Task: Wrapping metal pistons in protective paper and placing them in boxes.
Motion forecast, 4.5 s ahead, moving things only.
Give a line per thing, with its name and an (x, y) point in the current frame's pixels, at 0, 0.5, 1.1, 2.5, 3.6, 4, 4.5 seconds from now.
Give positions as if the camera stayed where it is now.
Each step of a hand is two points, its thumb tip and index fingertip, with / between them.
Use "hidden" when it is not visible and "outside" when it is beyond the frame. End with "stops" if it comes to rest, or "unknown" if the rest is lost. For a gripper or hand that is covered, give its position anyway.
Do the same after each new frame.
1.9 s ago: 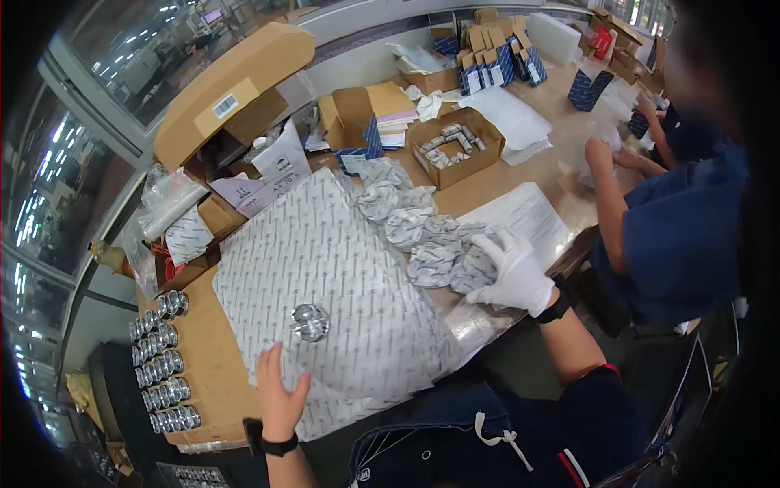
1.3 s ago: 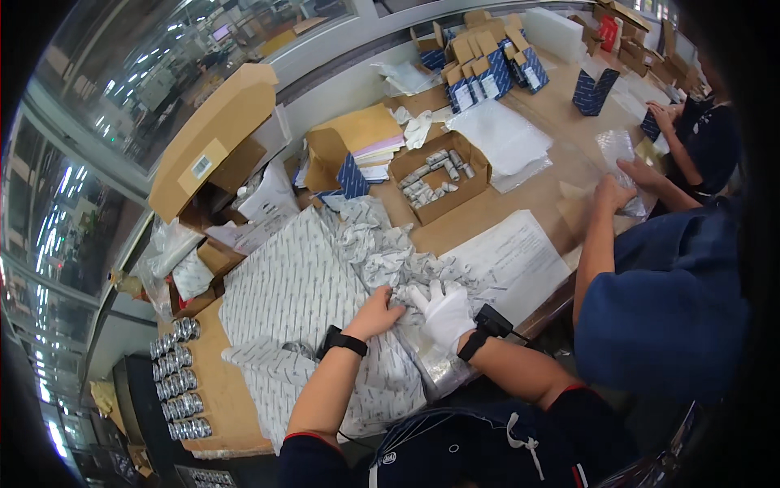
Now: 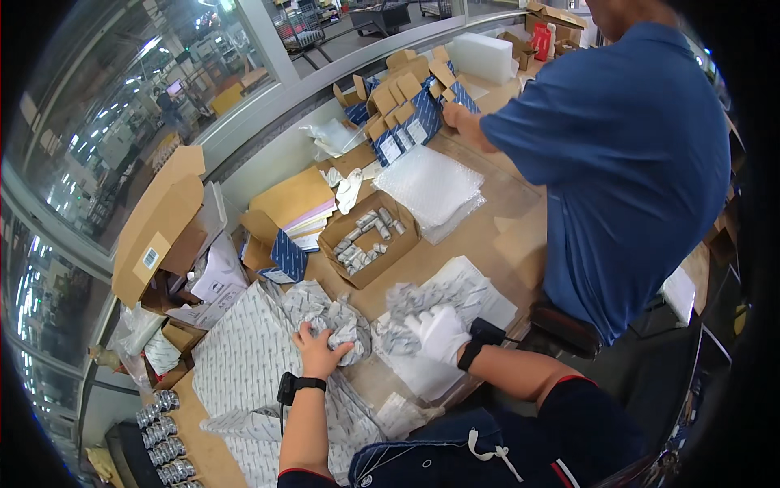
bunch of paper-wrapped pistons: (427, 309) (467, 239) (473, 221) (470, 225) (473, 223) (458, 220) (463, 223)
bunch of paper-wrapped pistons: (327, 320) (419, 300) (441, 253) (442, 256) (437, 265) (439, 263) (433, 266)
left hand: (350, 347)/(330, 335) (445, 339)/(428, 320) (459, 285)/(446, 268) (370, 296)/(363, 276) (430, 274)/(431, 252) (434, 274)/(428, 263) (426, 277)/(416, 259)
right hand: (417, 338)/(412, 324) (445, 264)/(461, 241) (469, 250)/(484, 224) (366, 263)/(371, 260) (432, 226)/(444, 224) (452, 225)/(463, 220) (444, 261)/(439, 248)

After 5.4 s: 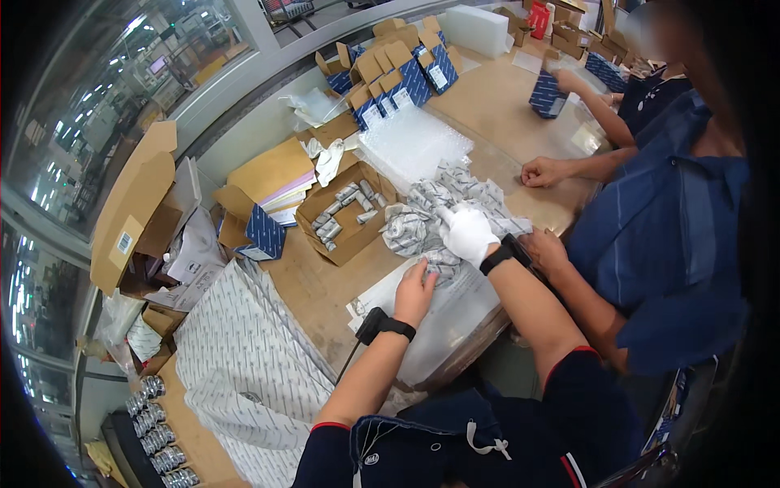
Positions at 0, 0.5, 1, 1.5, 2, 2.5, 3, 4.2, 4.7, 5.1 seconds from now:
shiny metal piston: (251, 399) (251, 399) (251, 399) (248, 403) (245, 408) (242, 412) (251, 406) (276, 442) (273, 422) (270, 407)
printed wrapping paper sheet: (251, 364) (251, 364) (251, 364) (251, 364) (271, 380) (276, 391) (265, 384) (262, 403) (258, 397) (266, 382)
bunch of paper-wrapped pistons: (467, 205) (465, 200) (466, 199) (455, 198) (441, 191) stops
left hand: (437, 276)/(425, 259) (438, 273)/(425, 263) (442, 271)/(426, 256) (426, 297)/(401, 278) (317, 410)/(292, 396) (288, 452)/(264, 438) (305, 462)/(273, 444) (279, 470)/(278, 465) (265, 426)/(254, 416) (261, 399)/(255, 387)
right hand: (445, 228)/(443, 213) (458, 218)/(458, 209) (468, 212)/(463, 201) (447, 220)/(454, 190) (366, 369)/(355, 352) (259, 408)/(242, 399) (255, 405)/(257, 396) (277, 443)/(284, 442) (267, 437)/(280, 431) (276, 410)/(271, 396)

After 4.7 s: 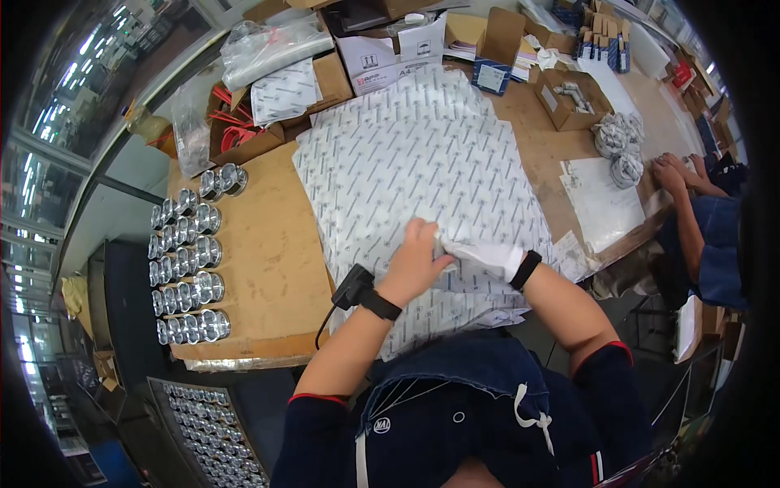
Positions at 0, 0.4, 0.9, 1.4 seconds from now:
shiny metal piston: (447, 251) (447, 232) (430, 238) (433, 265)
printed wrapping paper sheet: (420, 220) (419, 210) (409, 228) (429, 271)
left hand: (443, 251)/(436, 234) (431, 222)/(415, 209) (422, 271)/(424, 221) (437, 286)/(426, 253)
right hand: (446, 266)/(449, 266) (455, 237)/(451, 220) (441, 267)/(424, 239) (446, 277)/(430, 231)

